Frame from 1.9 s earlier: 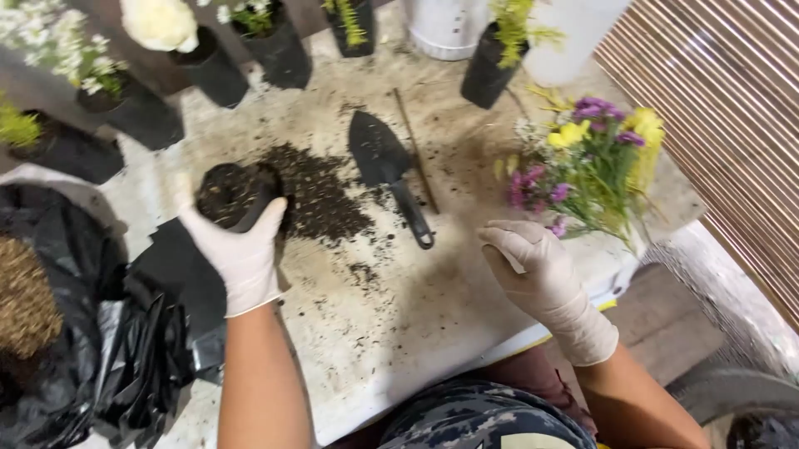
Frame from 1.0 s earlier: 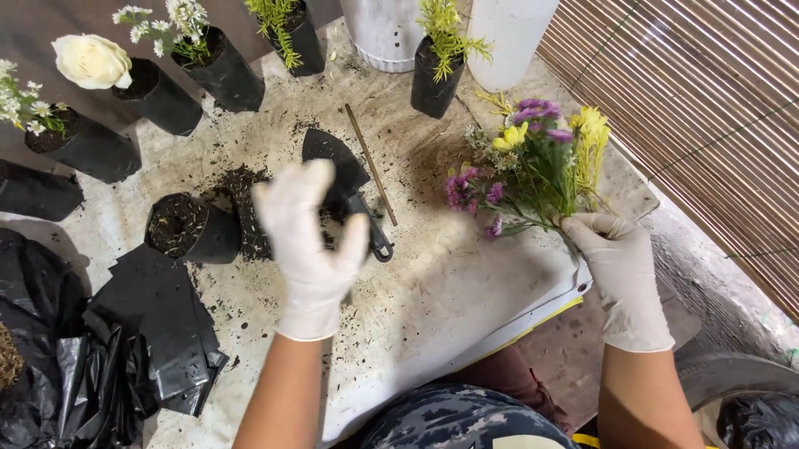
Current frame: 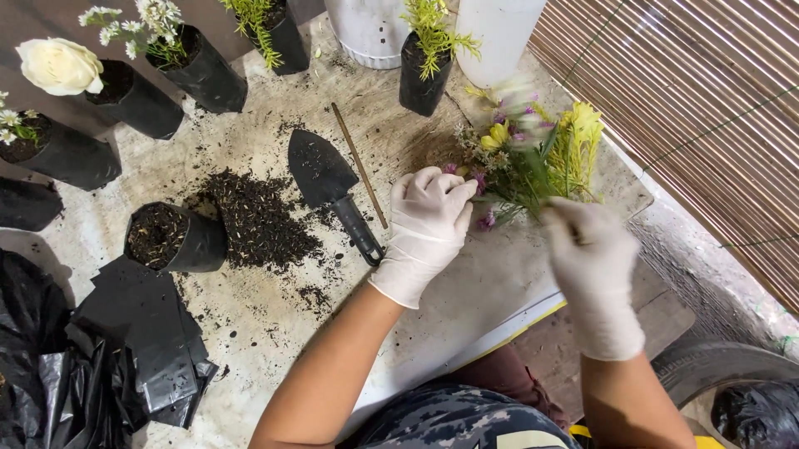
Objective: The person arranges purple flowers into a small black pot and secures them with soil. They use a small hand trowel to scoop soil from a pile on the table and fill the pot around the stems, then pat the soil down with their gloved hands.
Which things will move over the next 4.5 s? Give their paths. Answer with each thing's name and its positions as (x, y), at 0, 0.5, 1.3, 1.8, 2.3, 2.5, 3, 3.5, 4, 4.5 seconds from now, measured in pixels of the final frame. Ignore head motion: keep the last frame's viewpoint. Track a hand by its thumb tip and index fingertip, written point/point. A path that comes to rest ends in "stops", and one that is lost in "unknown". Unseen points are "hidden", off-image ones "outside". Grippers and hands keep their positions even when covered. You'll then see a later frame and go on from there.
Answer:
purple flower stem: (527, 128) (531, 128) (590, 71) (482, 86) (465, 86) (450, 89) (468, 75) (392, 81) (393, 60) (406, 66)
single green leaf: hidden hidden (606, 130) (551, 141) (504, 150) (507, 148) (506, 151) (519, 197) hidden hidden
left hand: (466, 206)/(474, 189) (481, 209)/(484, 188) (527, 193)/(536, 163) (507, 190)/(495, 166) (491, 184)/(481, 168) (483, 171)/(471, 160) (472, 184)/(456, 173) (472, 160)/(457, 155) (449, 164)/(437, 155) (461, 174)/(448, 168)
right hand: (547, 217)/(547, 207) (547, 204)/(551, 201) (536, 191)/(538, 198) (494, 196)/(507, 196) (489, 184)/(495, 184) (489, 179)/(492, 184) (481, 180)/(481, 186) (496, 183)/(480, 189) (448, 205)/(455, 198) (449, 182)/(464, 179)

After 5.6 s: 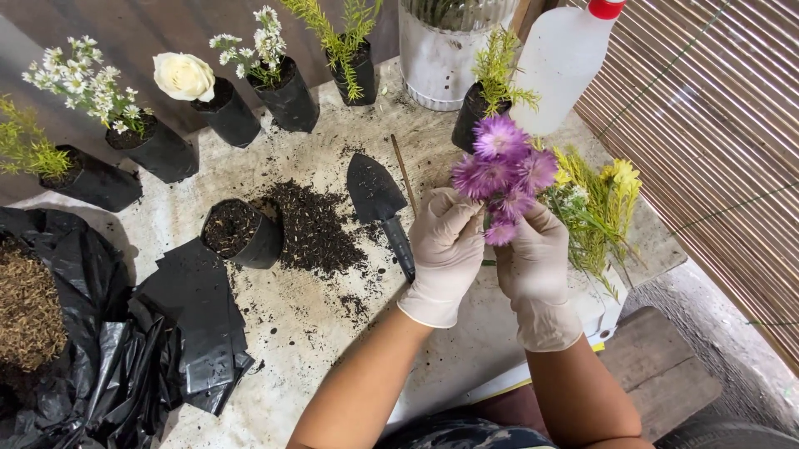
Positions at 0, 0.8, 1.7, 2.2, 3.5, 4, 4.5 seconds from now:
purple flower stem: (503, 172) (502, 168) (450, 90) (392, 106) (210, 186) (218, 187) (207, 191)
thin wooden stick: (404, 178) (404, 178) (404, 178) (404, 178) (404, 178) (404, 178) (380, 206)
left hand: (495, 200)/(487, 199) (486, 197)/(481, 203) (465, 184)/(455, 178) (375, 203)/(365, 199) (219, 199)/(205, 182) (222, 204)/(210, 185) (212, 204)/(206, 183)
right hand: (497, 197)/(501, 197) (489, 196)/(490, 198) (446, 209)/(458, 196) (375, 186)/(391, 174) (263, 201)/(235, 195) (409, 193)/(379, 198) (419, 215)/(418, 200)

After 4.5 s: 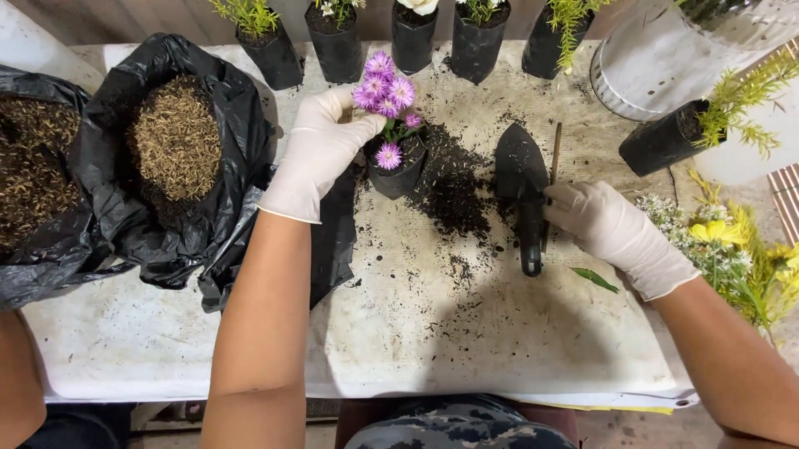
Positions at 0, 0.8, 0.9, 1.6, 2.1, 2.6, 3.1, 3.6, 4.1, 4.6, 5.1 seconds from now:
purple flower stem: (387, 105) (390, 102) (389, 102) (385, 98) (384, 101) (383, 99) (388, 120) (396, 118) (384, 116) (390, 104) (385, 108)
thin wooden stick: (551, 187) (483, 152) (486, 153) (488, 152) (493, 144) (496, 136) (500, 133) (469, 204) (479, 254) stops
left hand: (385, 119)/(389, 96) (385, 118)/(392, 94) (384, 117)/(388, 103) (384, 113)/(390, 97) (383, 115)/(390, 90) (380, 133)/(385, 107) (381, 137)/(388, 114) (381, 139)/(383, 136) (388, 136)/(393, 133) (386, 157)/(390, 133) (389, 155)/(393, 132)
right hand: (550, 210)/(550, 194) (479, 153)/(491, 146) (486, 154)/(501, 146) (506, 142)/(514, 137) (515, 133)/(524, 129) (524, 127)/(531, 121) (532, 122)/(542, 120) (488, 214)/(461, 196) (406, 144)/(407, 137) (412, 137)/(406, 128) (408, 159)/(413, 143)

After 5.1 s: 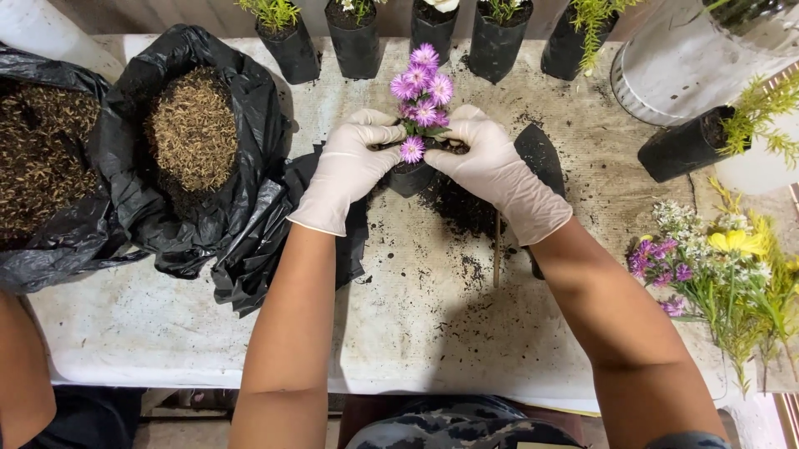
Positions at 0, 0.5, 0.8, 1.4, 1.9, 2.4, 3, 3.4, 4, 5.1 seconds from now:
left hand: (404, 152)/(408, 129) (405, 147)/(407, 131) (401, 149)/(406, 138) (401, 147)/(407, 137) (400, 146)/(406, 140) (395, 146)/(402, 146) (392, 154)/(399, 154) (369, 161)/(381, 152) (400, 181)/(395, 181) (397, 134)/(395, 128)
right hand: (425, 156)/(430, 140) (409, 141)/(423, 111) (413, 146)/(421, 117) (417, 147)/(423, 125) (415, 148)/(421, 131) (421, 154)/(420, 143) (425, 149)/(429, 145) (455, 145)/(440, 140) (422, 174)/(420, 171) (426, 146)/(435, 126)

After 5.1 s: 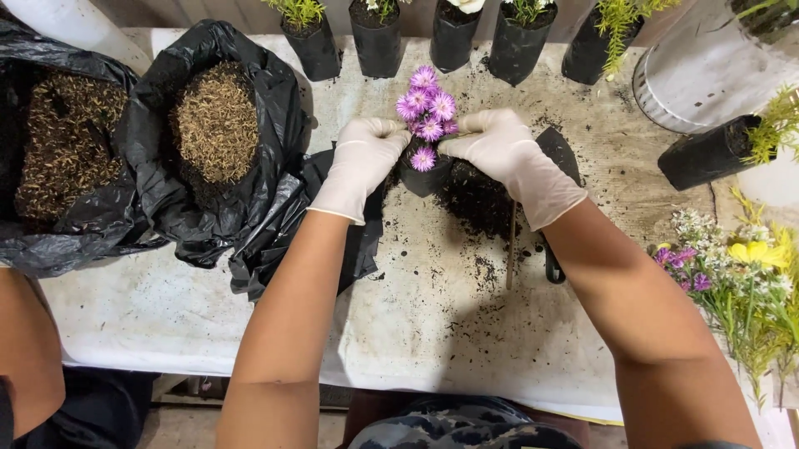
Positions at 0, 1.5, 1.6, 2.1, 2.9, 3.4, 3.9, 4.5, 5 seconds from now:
left hand: (413, 135)/(411, 129) (403, 159)/(403, 143) (406, 159)/(402, 142) (421, 166)/(407, 149) (409, 138)/(410, 137) (416, 127)/(416, 124) (419, 129)/(422, 126) (434, 128)/(432, 123) (431, 125)/(427, 120)
right hand: (442, 148)/(452, 128) (446, 141)/(447, 126) (454, 142)/(450, 129) (449, 163)/(450, 141) (441, 147)/(451, 121) (469, 130)/(454, 120) (453, 166)/(451, 162) (438, 174)/(453, 165) (438, 169)/(452, 126)

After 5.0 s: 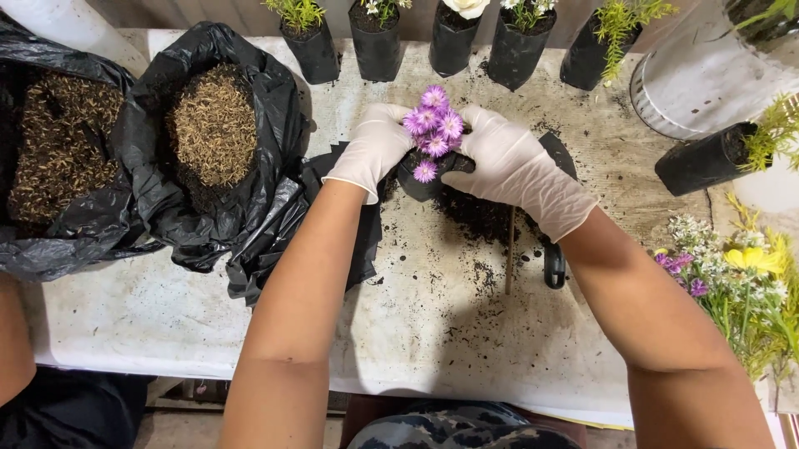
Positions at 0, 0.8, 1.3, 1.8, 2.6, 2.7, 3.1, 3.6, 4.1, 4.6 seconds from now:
left hand: (432, 129)/(427, 124) (425, 121)/(430, 125) (409, 123)/(408, 122) (411, 134)/(409, 131) (399, 149)/(396, 133) (398, 140)/(405, 133) (403, 132)/(403, 131) (410, 156)/(409, 153) (402, 164)/(406, 175) (397, 170)/(402, 178)
right hand: (439, 173)/(453, 130) (438, 182)/(445, 123) (431, 191)/(436, 123) (450, 182)/(458, 116) (470, 169)/(456, 157) (461, 149)/(453, 136) (458, 144)/(454, 131) (452, 190)/(433, 169) (428, 190)/(422, 164) (413, 189)/(403, 161)

